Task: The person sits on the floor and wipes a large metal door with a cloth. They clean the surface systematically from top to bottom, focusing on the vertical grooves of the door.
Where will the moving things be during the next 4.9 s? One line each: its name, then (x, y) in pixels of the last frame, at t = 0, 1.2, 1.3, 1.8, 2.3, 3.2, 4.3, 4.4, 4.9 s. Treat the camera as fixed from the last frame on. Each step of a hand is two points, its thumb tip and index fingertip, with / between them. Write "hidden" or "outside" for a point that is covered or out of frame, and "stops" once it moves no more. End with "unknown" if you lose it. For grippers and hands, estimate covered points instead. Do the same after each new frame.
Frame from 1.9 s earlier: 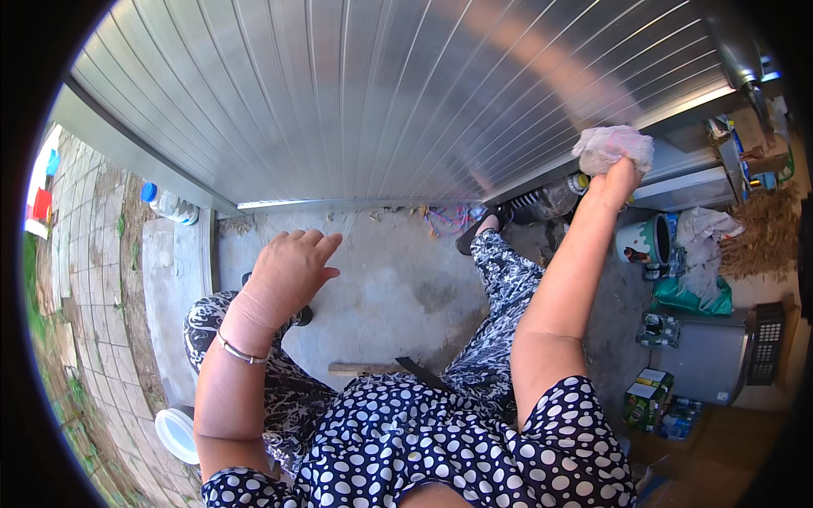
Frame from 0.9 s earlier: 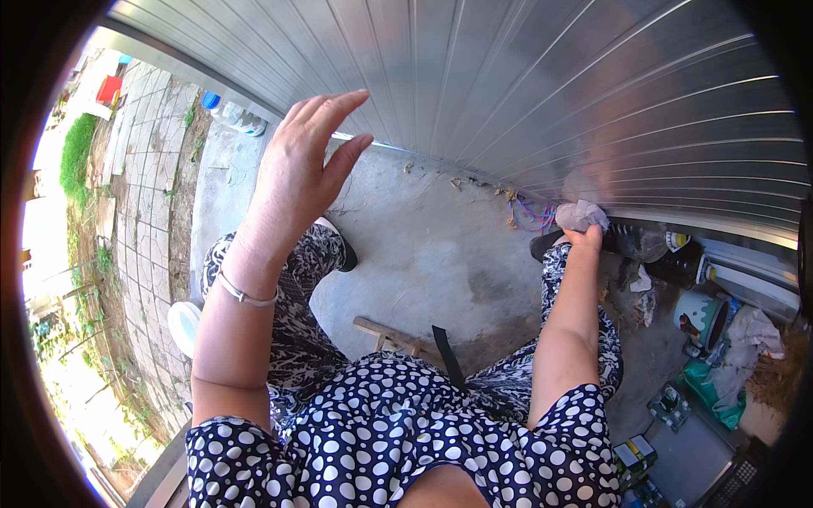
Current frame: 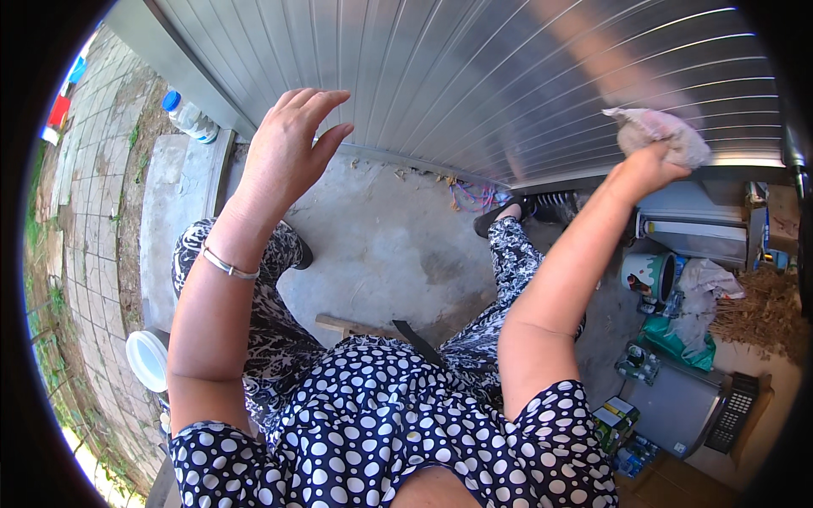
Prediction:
gray-pink cleaning cloth: (661, 135) (507, 168) (534, 157) (665, 96) (507, 160) (523, 152) (473, 158) (462, 166) (445, 166)
left hand: (344, 126)/(345, 95) (359, 151)/(363, 118) (359, 145)/(362, 113) (358, 148)/(360, 118) (367, 172)/(372, 135) (371, 168)/(373, 136) (370, 194)/(371, 159) stops
right hand: (662, 142)/(685, 156) (515, 163)/(510, 156) (535, 158)/(539, 149) (668, 106)/(697, 118) (515, 156)/(530, 157) (521, 159)/(540, 148) (478, 150)/(481, 144) (468, 157)/(467, 151) (455, 164)/(447, 153)

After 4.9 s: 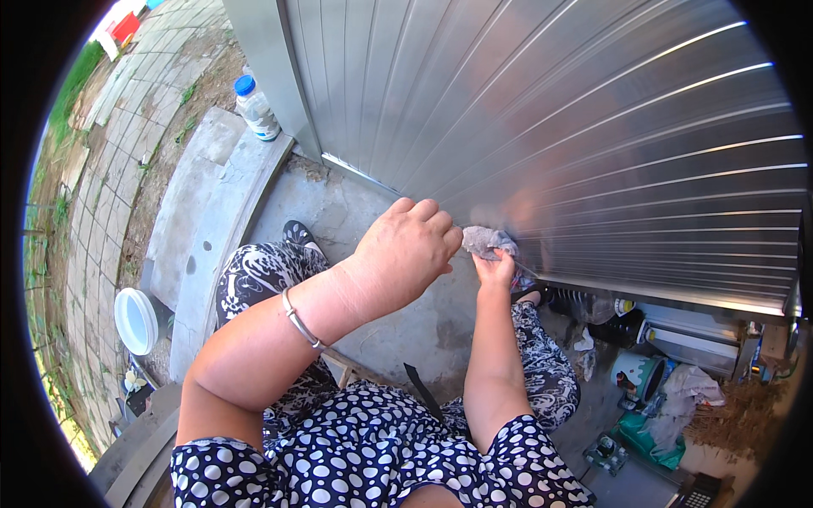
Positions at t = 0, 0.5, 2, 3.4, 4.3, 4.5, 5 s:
gray-pink cleaning cloth: (488, 243) (566, 225) (469, 229) (462, 223) (555, 136) (646, 107) (462, 191)
left hand: (438, 270)/(449, 239) (437, 237)/(441, 213) (416, 266)/(420, 234) (398, 264)/(400, 230) (393, 225)/(381, 210) (390, 227)/(375, 215) (383, 252)/(375, 229)
right hand: (498, 244)/(494, 230) (597, 238)/(582, 216) (478, 228)/(468, 218) (462, 217)/(452, 209) (584, 151)/(569, 123) (657, 135)/(637, 93) (478, 188)/(469, 175)

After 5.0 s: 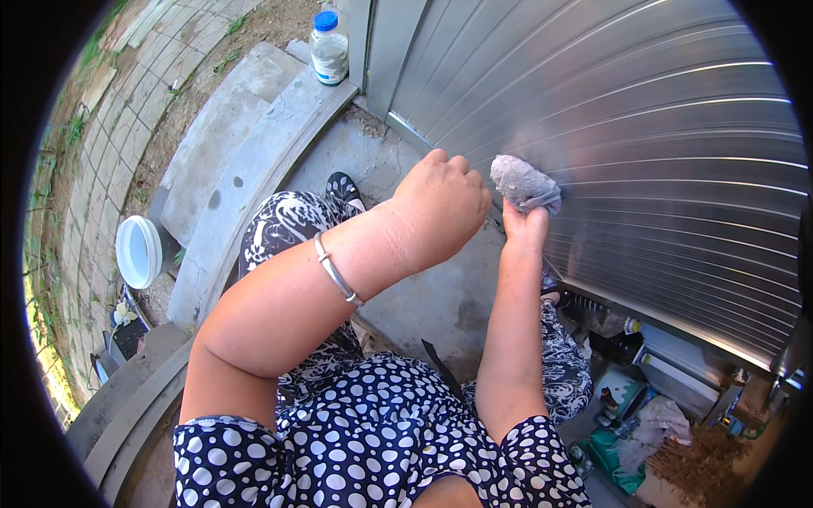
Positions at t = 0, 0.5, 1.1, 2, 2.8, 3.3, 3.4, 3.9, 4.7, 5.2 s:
gray-pink cleaning cloth: (525, 184) (476, 195) (550, 176) (503, 173) (472, 178) (665, 134) (714, 138) (516, 165) (471, 186) (640, 172)
left hand: (465, 229)/(461, 204) (457, 252)/(460, 221) (461, 212)/(456, 185) (447, 234)/(440, 210) (443, 248)/(438, 222) (449, 204)/(436, 180) (450, 205)/(437, 181) (442, 222)/(432, 198) (436, 246)/(430, 221) (451, 195)/(437, 181)
right hand: (540, 185)/(535, 170) (483, 190)/(476, 180) (564, 182)/(553, 161) (519, 171)/(507, 157) (485, 177)/(477, 166) (683, 157)/(667, 113) (719, 160)/(701, 108) (531, 166)/(522, 152) (486, 182)/(479, 175) (658, 185)/(650, 154)

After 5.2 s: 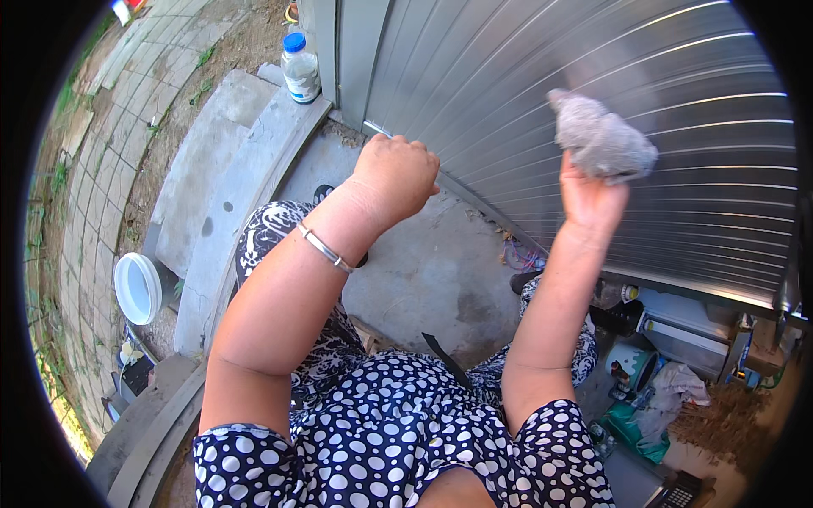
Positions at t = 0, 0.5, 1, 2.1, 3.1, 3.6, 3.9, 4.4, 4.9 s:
gray-pink cleaning cloth: (603, 140) (540, 165) (555, 213) (466, 21) (426, 97) (402, 152) (404, 132) outside (400, 39)
left hand: (431, 188)/(416, 177) (458, 154)/(451, 147) (498, 184)/(498, 172) outside (432, 70)/(389, 80) (390, 126)/(409, 134) (395, 108)/(414, 113) outside (390, 6)/(369, 25)
right hand: (623, 148)/(610, 121) (558, 161)/(550, 149) (586, 199)/(574, 178) (563, 222)/(552, 211) (604, 274)/(594, 261) (595, 287)/(592, 271) (589, 276)/(581, 264) (581, 262)/(567, 250) (579, 275)/(573, 262)

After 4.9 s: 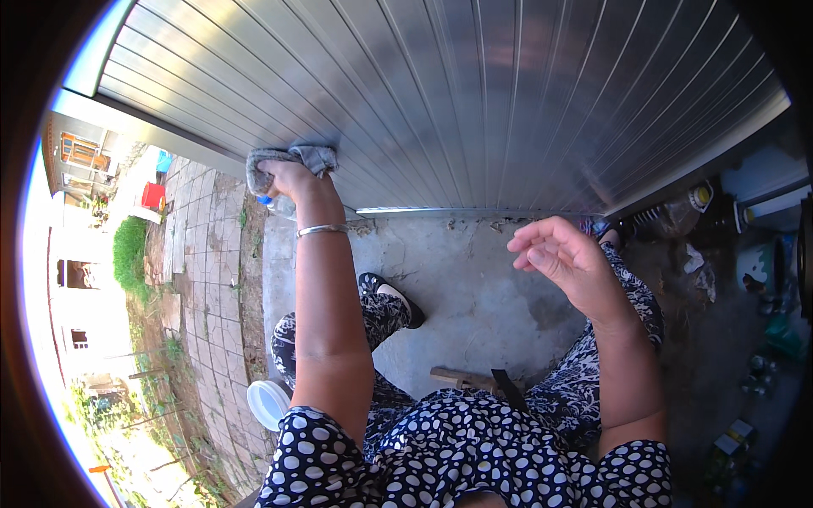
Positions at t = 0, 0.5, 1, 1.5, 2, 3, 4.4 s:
gray-pink cleaning cloth: (291, 164) (355, 212) (391, 209) (260, 134) (302, 164) (376, 218) (377, 217)
left hand: (255, 161)/(272, 170) (333, 206)/(352, 200) (369, 204)/(387, 192) (222, 132)/(251, 112) (276, 158)/(300, 144) (369, 201)/(383, 197) (374, 205)/(382, 198)
right hand: (530, 252)/(519, 240) (531, 268)/(520, 250) (532, 264)/(521, 250) (523, 251)/(510, 245) (524, 255)/(514, 247) (536, 261)/(527, 248) (522, 268)/(518, 251)

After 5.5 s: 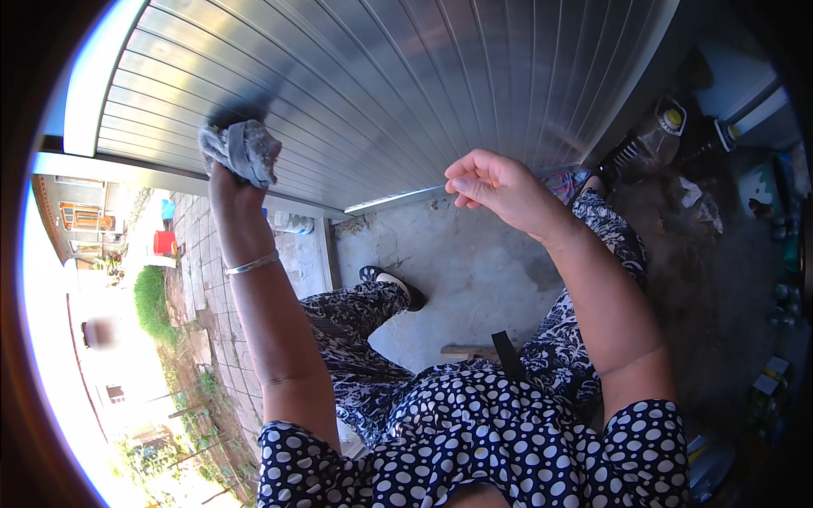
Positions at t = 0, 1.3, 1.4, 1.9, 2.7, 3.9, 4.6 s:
gray-pink cleaning cloth: (241, 150) (385, 203) (369, 203) (239, 137) (372, 193) (320, 167) (351, 175)
left hand: (221, 138)/(235, 122) (377, 194)/(383, 185) (365, 191)/(369, 184) (235, 126)/(245, 128) (354, 185)/(360, 175) (296, 170)/(306, 152) (322, 163)/(334, 151)
right hand: (453, 180)/(447, 179) (460, 206)/(460, 192) (463, 202)/(460, 191) (466, 183)/(460, 179) (467, 197)/(463, 189) (475, 184)/(469, 180) (471, 184)/(465, 182)

